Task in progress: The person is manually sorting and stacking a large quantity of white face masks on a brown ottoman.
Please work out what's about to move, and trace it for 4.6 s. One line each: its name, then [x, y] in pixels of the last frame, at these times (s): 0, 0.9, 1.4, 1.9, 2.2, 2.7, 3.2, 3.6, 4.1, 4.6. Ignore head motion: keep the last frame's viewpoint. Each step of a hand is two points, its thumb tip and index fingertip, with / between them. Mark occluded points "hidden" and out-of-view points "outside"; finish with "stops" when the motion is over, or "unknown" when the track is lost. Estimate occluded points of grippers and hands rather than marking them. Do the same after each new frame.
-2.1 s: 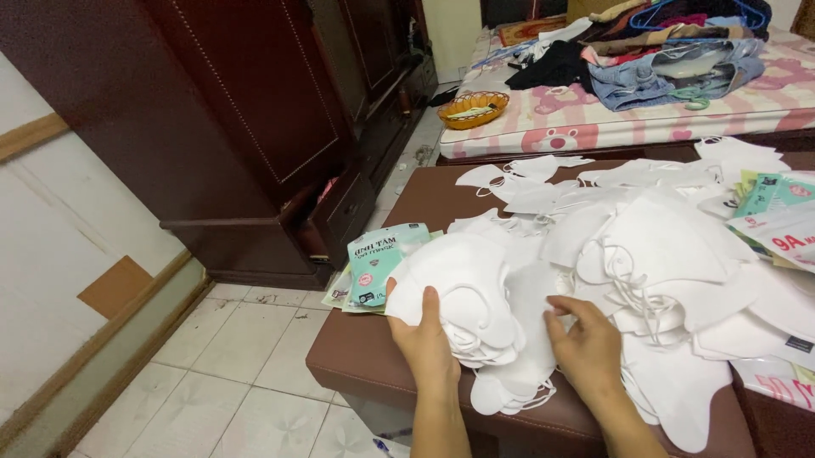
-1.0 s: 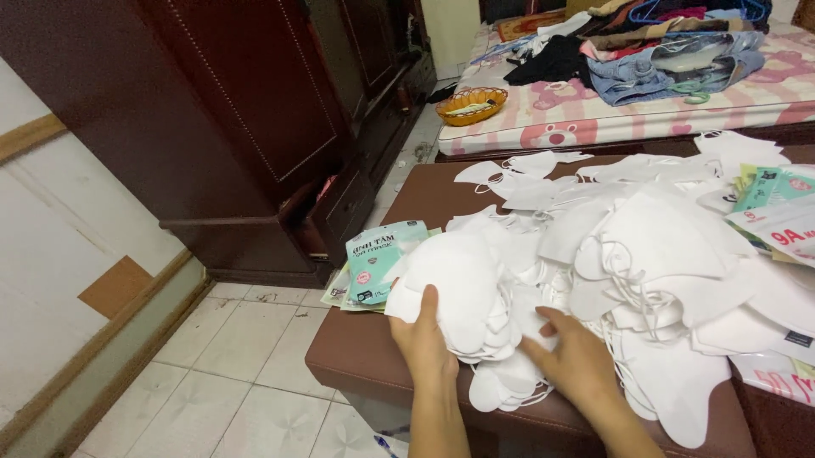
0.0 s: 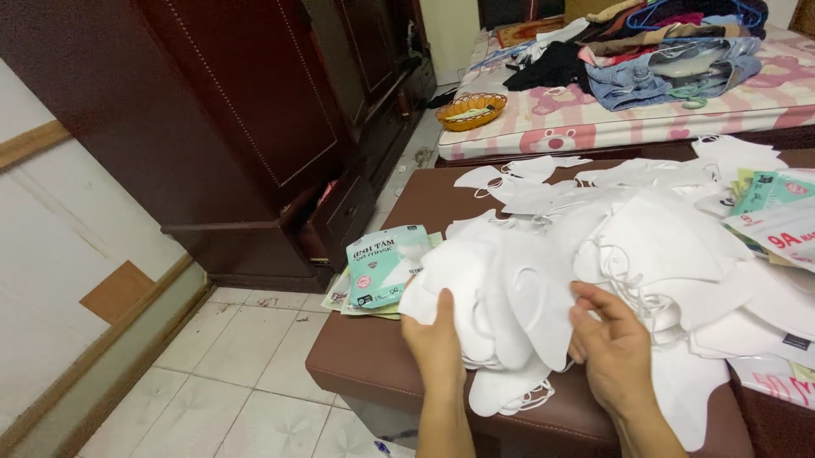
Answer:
stack of white face masks: [461, 303] [447, 300] [422, 296] [489, 325] [463, 307] [445, 296] [430, 300] [500, 328] [496, 330] [445, 297]
white face mask: [535, 293] [447, 287] hidden hidden hidden hidden hidden hidden hidden hidden
white face mask: hidden [523, 329] [544, 299] [492, 300] [467, 292] [439, 283] hidden hidden hidden hidden
white face mask: hidden hidden [510, 350] [512, 350] [514, 351] [516, 351] [530, 325] [502, 318] [496, 324] [439, 294]
left hand: [443, 293]/[417, 278] [428, 294]/[409, 279] [405, 295]/[374, 287] [492, 295]/[459, 271] [450, 298]/[416, 277] [422, 295]/[402, 281] [413, 298]/[384, 285] [481, 289]/[469, 276] [485, 309]/[456, 278] [419, 295]/[396, 283]
right hand: [574, 312]/[574, 288] [521, 357]/[528, 317] [567, 312]/[566, 298] [523, 333]/[514, 312] [532, 342]/[520, 316] [555, 365]/[536, 355] [591, 315]/[581, 304] [551, 331]/[539, 315] [541, 336]/[527, 318] [489, 399]/[490, 346]

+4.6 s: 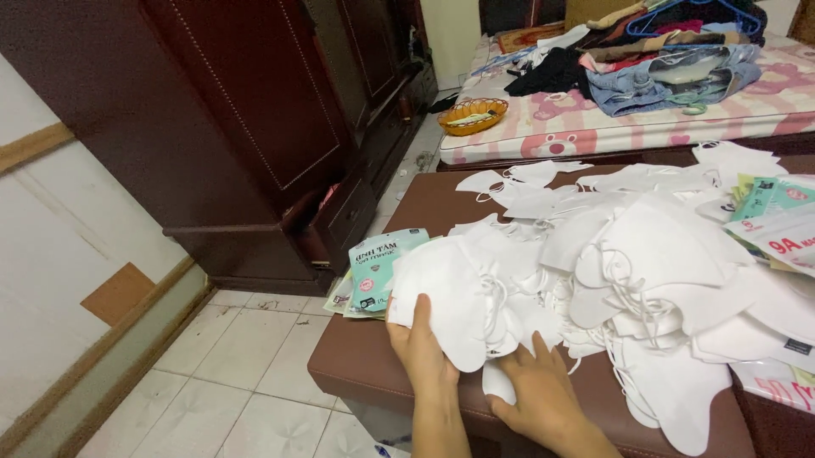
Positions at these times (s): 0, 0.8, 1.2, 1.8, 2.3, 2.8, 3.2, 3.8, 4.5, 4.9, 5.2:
stack of white face masks: [448, 299] [442, 301] [433, 300] [500, 333] [448, 302] [437, 302] [470, 307] [503, 321] [507, 334] [513, 338] [507, 333]
white face mask: [522, 333] [543, 306] [625, 280] [504, 326] [445, 293] [433, 293] hidden hidden hidden hidden hidden
white face mask: hidden [515, 362] [515, 362] [515, 362] [515, 362] [516, 343] [531, 313] [522, 324] [518, 333] [521, 337] [516, 332]
left hand: [423, 296]/[401, 285] [415, 298]/[388, 289] [417, 298]/[384, 287] [488, 296]/[477, 282] [429, 297]/[406, 283] [419, 298]/[396, 290] [458, 300]/[435, 285] [469, 293]/[464, 275] [488, 319]/[472, 275] [495, 319]/[455, 268] [492, 314]/[468, 270]
right hand: [491, 401]/[493, 348] [578, 313]/[576, 293] [661, 303]/[639, 300] [511, 364]/[497, 344] [529, 349]/[540, 326] [529, 341]/[534, 317] [555, 324]/[557, 314] [530, 324]/[533, 338] [658, 291]/[671, 278] [666, 281]/[728, 260] [682, 276]/[687, 272]

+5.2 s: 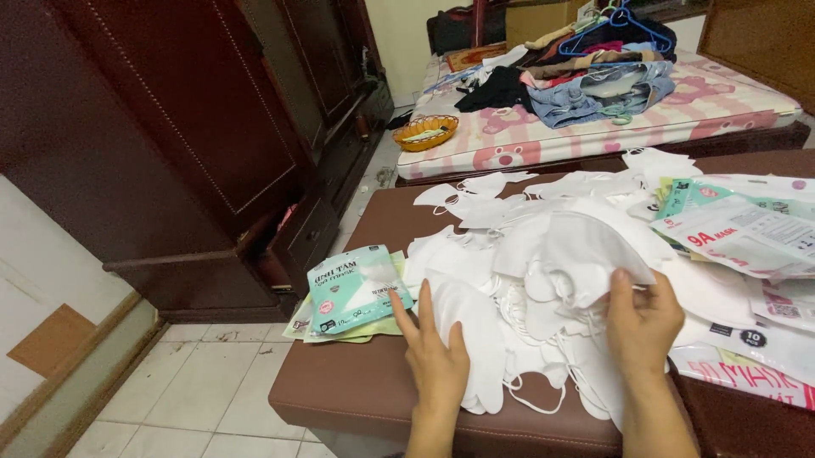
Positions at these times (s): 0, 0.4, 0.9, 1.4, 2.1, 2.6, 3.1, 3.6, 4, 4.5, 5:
stack of white face masks: [469, 343] [486, 361] [480, 349] [477, 346] [477, 344] [476, 345] [485, 352] [484, 345] stops
white face mask: [596, 257] [496, 310] [483, 328] [478, 330] [478, 329] hidden hidden hidden hidden hidden hidden
white face mask: hidden [632, 294] [632, 294] [623, 289] [591, 303] [533, 326] [498, 339] [489, 332] hidden hidden hidden
white face mask: hidden hidden hidden hidden hidden hidden [552, 289] [580, 292] [536, 308] [494, 325] [491, 328]
left hand: [453, 326]/[427, 284] [456, 329]/[464, 306] [455, 318]/[462, 317] [453, 317]/[462, 321] [454, 316]/[463, 320] [453, 311]/[466, 318] [472, 325]/[471, 316] [460, 318]/[456, 310] [462, 318]/[460, 314] [461, 309]/[466, 309] [464, 318]/[461, 308]
right hand: [621, 274]/[626, 270] [531, 311]/[525, 308] [506, 319]/[517, 337] [616, 296]/[688, 270] [636, 291]/[675, 269] [564, 302]/[576, 286] [534, 310]/[543, 300] [592, 296]/[606, 285] [548, 307]/[555, 296] [513, 325]/[516, 315] [609, 292]/[647, 279]

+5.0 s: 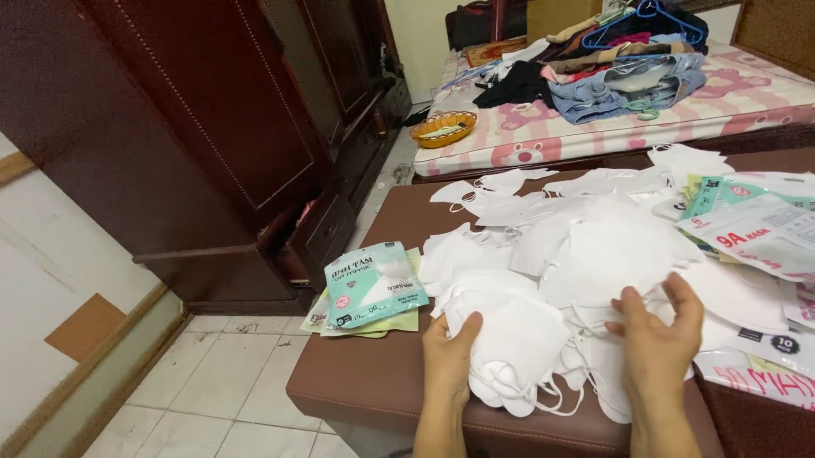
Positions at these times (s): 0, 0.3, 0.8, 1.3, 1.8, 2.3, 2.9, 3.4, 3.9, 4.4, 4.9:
stack of white face masks: [502, 341] [500, 341] [500, 343] [498, 341] [498, 343] [471, 334] [425, 312] [459, 323] [450, 314] [421, 312] [474, 329]
white face mask: [605, 265] [603, 268] [592, 281] [598, 273] [508, 328] [466, 325] [422, 312] hidden hidden hidden hidden
white face mask: hidden hidden hidden hidden hidden hidden [497, 342] [514, 312] [452, 312] [419, 310] hidden
white face mask: hidden hidden hidden hidden hidden hidden hidden hidden [516, 330] [508, 329] [484, 329]
left hand: [479, 315]/[476, 305] [480, 317]/[474, 307] [480, 317]/[478, 312] [478, 316]/[477, 310] [462, 306]/[470, 303] [451, 307]/[442, 298] [395, 311]/[393, 300] [437, 307]/[433, 295] [436, 308]/[424, 298] [405, 310]/[390, 301] [450, 300]/[460, 292]
right hand: [630, 292]/[672, 279] [629, 290]/[649, 278] [625, 291]/[653, 285] [637, 294]/[643, 303] [544, 317]/[546, 319] [564, 303]/[560, 307] [513, 344]/[525, 319] [543, 312]/[544, 316] [510, 350]/[525, 314] [544, 319]/[541, 312] [530, 323]/[530, 315]

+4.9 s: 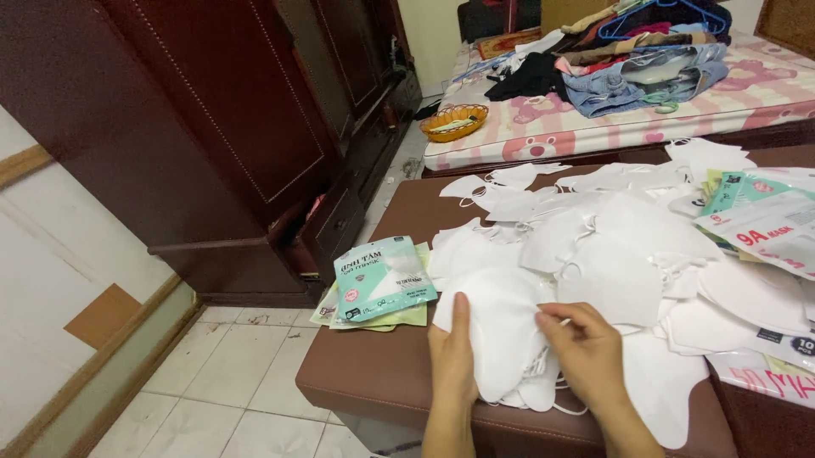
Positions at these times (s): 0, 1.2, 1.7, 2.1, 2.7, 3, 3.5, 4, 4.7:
stack of white face masks: [484, 324] [441, 308] [488, 325] [495, 328] [486, 324] [500, 330] [418, 303] [423, 304] [426, 306]
white face mask: [494, 324] [441, 306] hidden hidden hidden hidden hidden hidden hidden
white face mask: hidden [558, 315] [510, 321] [508, 324] [530, 307] [505, 322] hidden hidden hidden
white face mask: hidden hidden hidden hidden hidden hidden [496, 334] [502, 328] [502, 307]
left hand: [460, 295]/[470, 288] [427, 303]/[415, 295] [467, 295]/[477, 285] [473, 314]/[483, 283] [460, 302]/[468, 290] [496, 310]/[488, 300] [402, 301]/[416, 290] [401, 303]/[410, 297] [397, 305]/[404, 299]
right hand: [541, 320]/[540, 311] [589, 308]/[591, 306] [541, 315]/[545, 317] [540, 315]/[545, 317] [564, 306]/[571, 305] [543, 313]/[548, 314] [500, 348]/[519, 314] [522, 337]/[517, 342] [532, 317]/[531, 309]

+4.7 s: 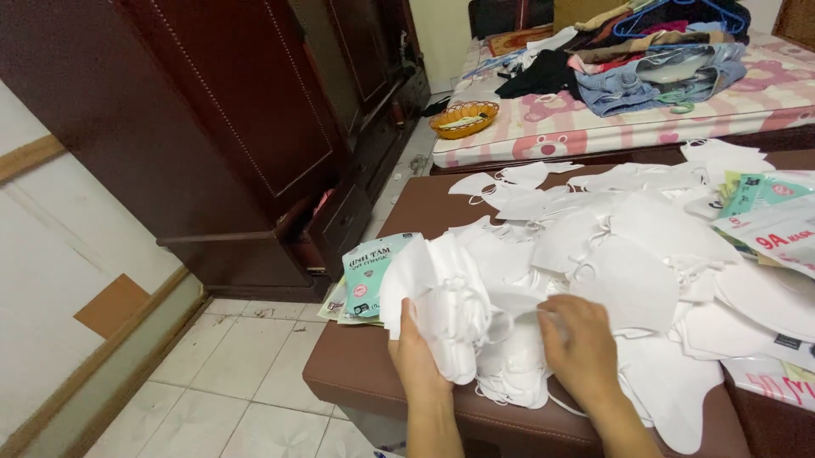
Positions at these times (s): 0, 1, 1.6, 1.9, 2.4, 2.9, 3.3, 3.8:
stack of white face masks: [436, 303] [528, 393] [435, 304] [426, 301] [418, 300] [484, 314] [429, 303] [427, 303]
white face mask: [512, 305] [528, 381] [417, 294] [413, 294] hidden hidden hidden hidden
white face mask: hidden hidden [518, 326] [518, 322] [558, 275] [484, 308] [419, 294] [417, 294]
left hand: [408, 301]/[413, 295] [537, 363]/[533, 347] [408, 300]/[412, 291] [402, 303]/[394, 295] [399, 303]/[388, 298] [456, 292]/[457, 282] [411, 301]/[402, 291] [411, 302]/[400, 290]
right hand: [542, 317]/[541, 308] [550, 328]/[547, 327] [507, 372]/[509, 325] [526, 345]/[514, 328] [579, 300]/[579, 328] [524, 342]/[505, 322] [509, 371]/[511, 330] [517, 365]/[515, 351]

